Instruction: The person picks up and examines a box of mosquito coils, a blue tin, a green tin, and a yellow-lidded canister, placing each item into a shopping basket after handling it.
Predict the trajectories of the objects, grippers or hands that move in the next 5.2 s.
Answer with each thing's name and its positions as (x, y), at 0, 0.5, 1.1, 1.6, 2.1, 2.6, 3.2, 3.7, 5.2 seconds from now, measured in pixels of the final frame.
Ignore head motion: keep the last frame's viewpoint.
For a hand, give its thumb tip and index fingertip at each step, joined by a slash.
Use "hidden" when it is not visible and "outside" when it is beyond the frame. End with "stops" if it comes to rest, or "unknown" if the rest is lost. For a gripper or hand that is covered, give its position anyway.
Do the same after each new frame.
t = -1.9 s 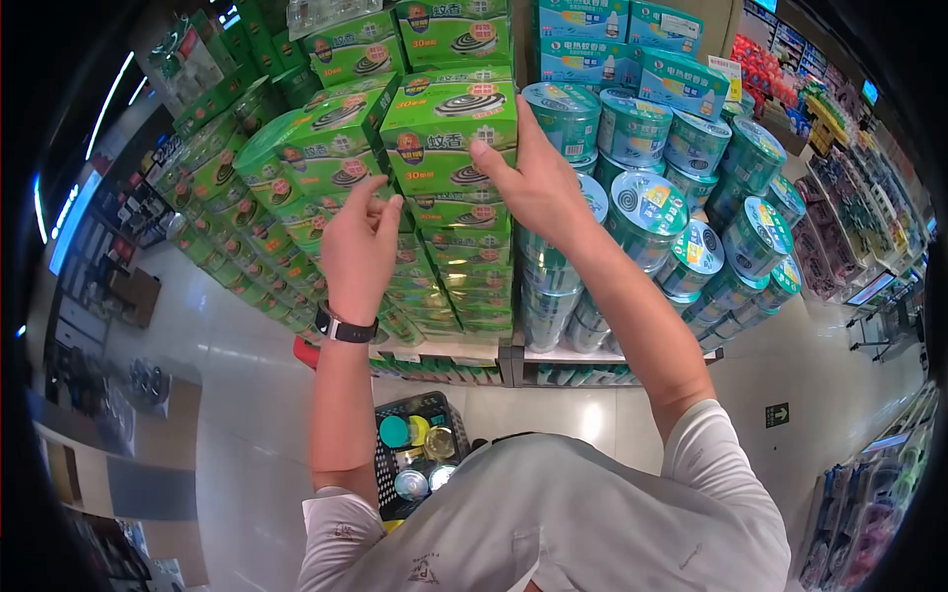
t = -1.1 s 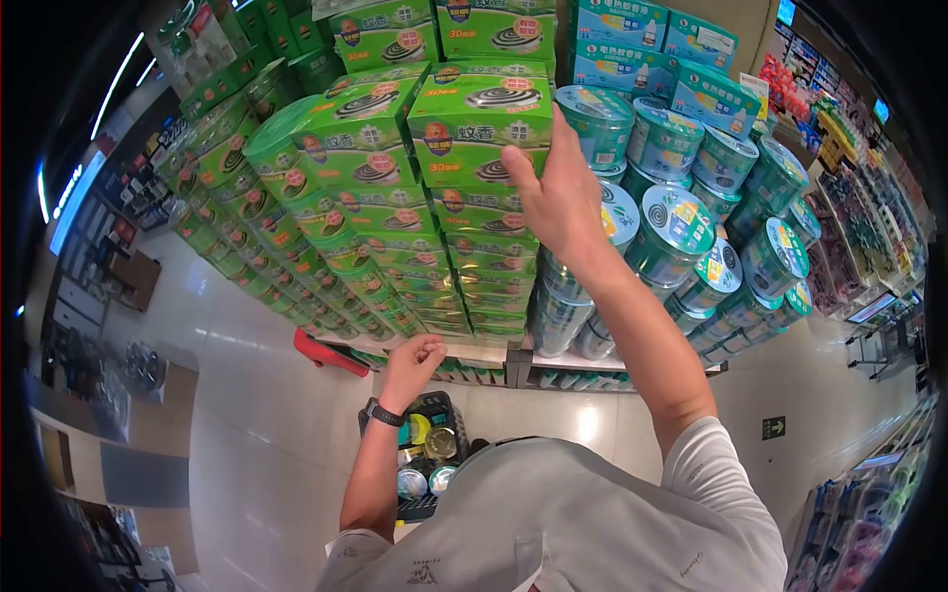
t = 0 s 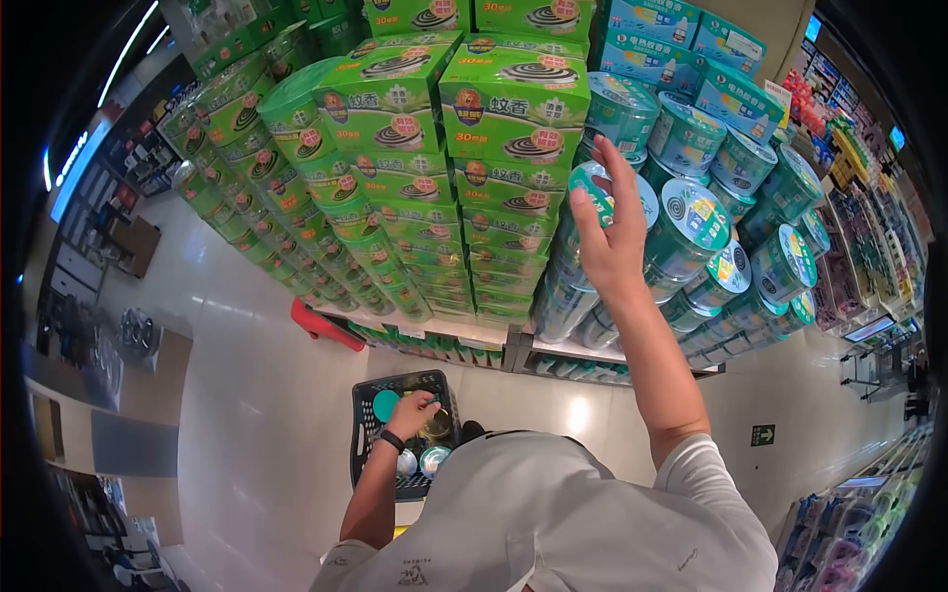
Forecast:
teal and blue mosquito coil tub: (434, 462) (434, 462) (434, 462) (425, 445) (421, 453) (424, 432) (464, 387) (523, 346) (615, 356)
left hand: (438, 405)/(433, 398) (429, 482)/(423, 482) (436, 453)/(414, 478) (438, 435)/(410, 456) (421, 447)/(396, 461) (410, 433)/(403, 435) (436, 409)/(428, 377) (469, 369)/(476, 322) (583, 373)/(588, 346)
right hand: (574, 194)/(600, 146) (546, 412)/(546, 406) (558, 436)/(562, 435) (547, 445)/(551, 444) (530, 445)/(537, 441) (450, 461)/(436, 404) (486, 393)/(490, 342) (568, 343)/(554, 309) (654, 380)/(658, 328)

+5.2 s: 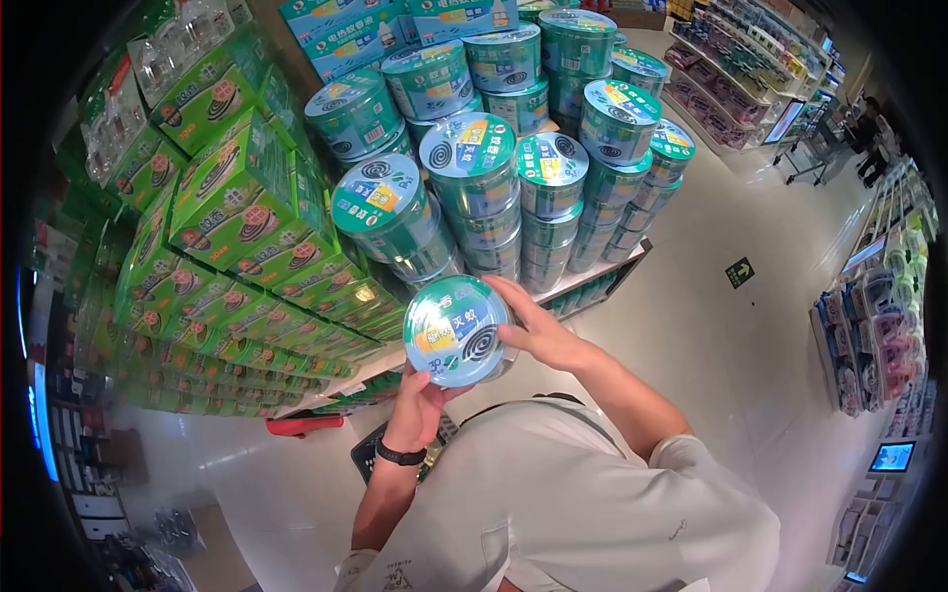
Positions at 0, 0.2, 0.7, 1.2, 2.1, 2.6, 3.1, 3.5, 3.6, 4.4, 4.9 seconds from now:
teal and blue mosquito coil tub: (458, 330) (488, 306) (573, 229) (581, 159) (551, 137) (547, 132) (549, 127) (549, 141) stops
left hand: (425, 368)/(435, 334) (449, 335)/(467, 314) (528, 239)/(533, 229) (549, 184)/(547, 176) (547, 268)/(555, 269) (471, 386)/(480, 389) (464, 460)/(468, 464) (455, 494)/(459, 495) (450, 496)/(453, 498) (426, 482)/(410, 510) (418, 480)/(409, 508)
right hand: (492, 335)/(485, 278) (511, 375)/(535, 264) (579, 276)/(609, 201) (593, 201)/(626, 137) (565, 168)/(610, 131) (559, 178)/(606, 137) (548, 175)/(585, 145) (525, 265)/(528, 241) (496, 317)/(490, 299) (494, 422)/(486, 408) (498, 430)/(490, 413)

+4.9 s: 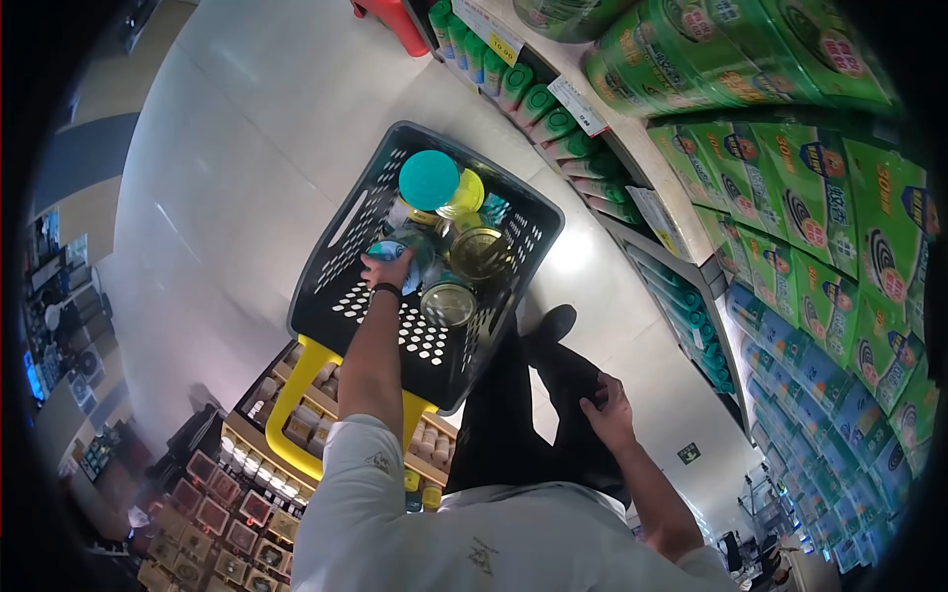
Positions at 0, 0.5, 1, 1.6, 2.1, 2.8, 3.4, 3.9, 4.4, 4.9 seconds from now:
teal and blue mosquito coil tub: (400, 256) (473, 338) (764, 565) outside outside outside outside outside outside outside
left hand: (413, 254)/(356, 258) (448, 351)/(413, 300) outside/(760, 543) unknown
right hand: (583, 403)/(602, 375) (498, 431)/(550, 339) (756, 576)/(806, 502) outside/(810, 579) outside/(807, 590) outside/(795, 579) outside outside/(776, 590) outside/(762, 572) outside/(764, 552)

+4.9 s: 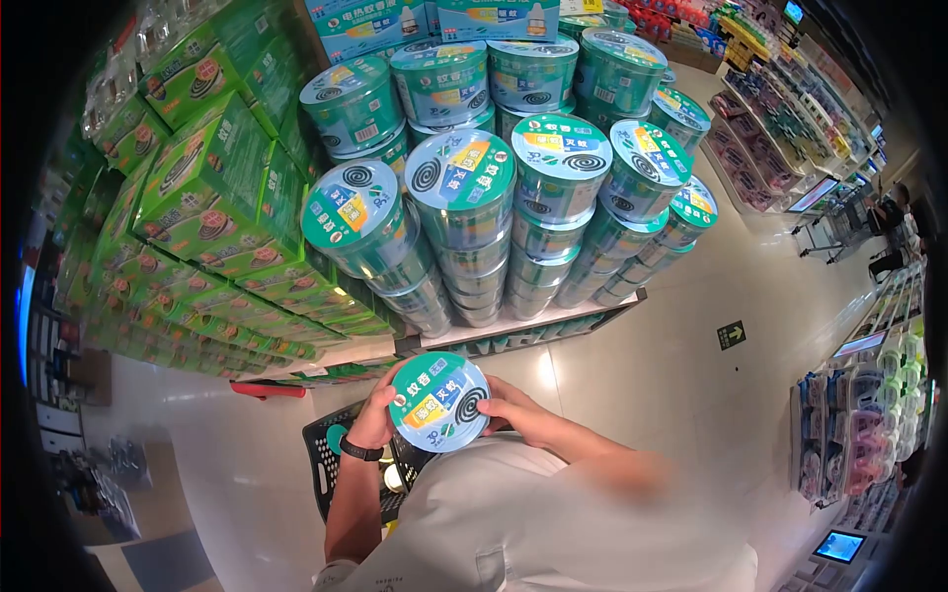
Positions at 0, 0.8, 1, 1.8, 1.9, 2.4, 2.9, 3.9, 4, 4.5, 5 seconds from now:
teal and blue mosquito coil tub: (438, 401) (446, 380) (458, 365) (456, 359) (454, 361) (451, 366) (437, 357) (410, 352) (406, 352) (401, 353) (414, 345)
left hand: (391, 387)/(416, 362) (393, 361)/(421, 342) (403, 357)/(419, 339) (415, 371)/(427, 354) (414, 374)/(426, 356) (401, 379)/(413, 355) (383, 373)/(397, 353) (357, 364)/(376, 345) (356, 363)/(374, 344) (349, 361)/(369, 342) (348, 358)/(373, 347)
right hand: (477, 403)/(471, 383) (488, 384)/(478, 371) (502, 376)/(480, 368) (501, 377)/(483, 355) (499, 378)/(480, 359) (498, 376)/(476, 361) (472, 364)/(456, 351) (440, 373)/(436, 344) (436, 377)/(433, 345) (428, 382)/(424, 346) (443, 361)/(438, 330)

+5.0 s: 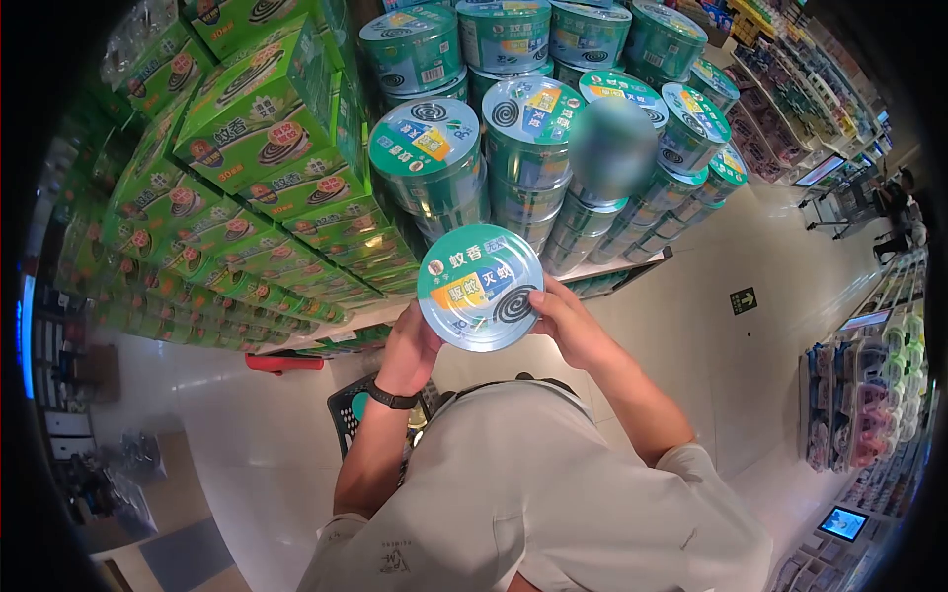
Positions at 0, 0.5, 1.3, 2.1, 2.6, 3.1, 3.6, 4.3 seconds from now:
teal and blue mosquito coil tub: (480, 287) (533, 109) (539, 65) (537, 73) stops
left hand: (417, 300)/(441, 289) (424, 334)/(443, 334) (425, 352)/(439, 352) (420, 376)/(428, 378) (428, 444)/(433, 451) (416, 464)/(419, 469) (407, 417)/(397, 422) (402, 411)/(398, 411)
right hand: (533, 291)/(513, 266) (630, 115)/(571, 115) (595, 33)/(594, 69) (634, 54)/(640, 39) (521, 344)/(521, 337) (540, 389)/(542, 380) (521, 386)/(524, 381) (499, 377)/(502, 372)

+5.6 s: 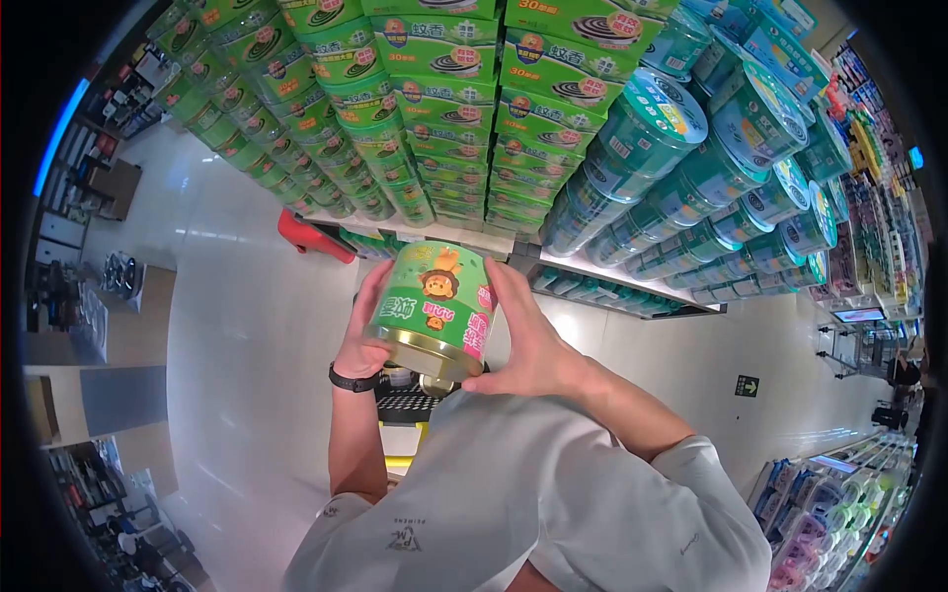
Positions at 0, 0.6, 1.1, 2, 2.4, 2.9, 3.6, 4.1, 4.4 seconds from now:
green tin with gold lid: (434, 308) (484, 353) (584, 378) (573, 363) (535, 360) (515, 352) (480, 325) (514, 319) (544, 334)
left hand: (381, 353)/(391, 259) (451, 335)/(456, 309) (545, 403)/(527, 357) (539, 380)/(524, 340) (496, 395)/(488, 354) (480, 389)/(472, 357) (450, 368)/(435, 329) (488, 380)/(457, 316) (514, 402)/(478, 329)
right hand: (471, 384)/(493, 259) (520, 363)/(526, 305) (630, 373)/(589, 357) (631, 345)/(586, 340) (582, 339)/(550, 340) (547, 339)/(529, 334) (522, 293)/(490, 309) (570, 281)/(514, 300) (595, 285)/(532, 303)

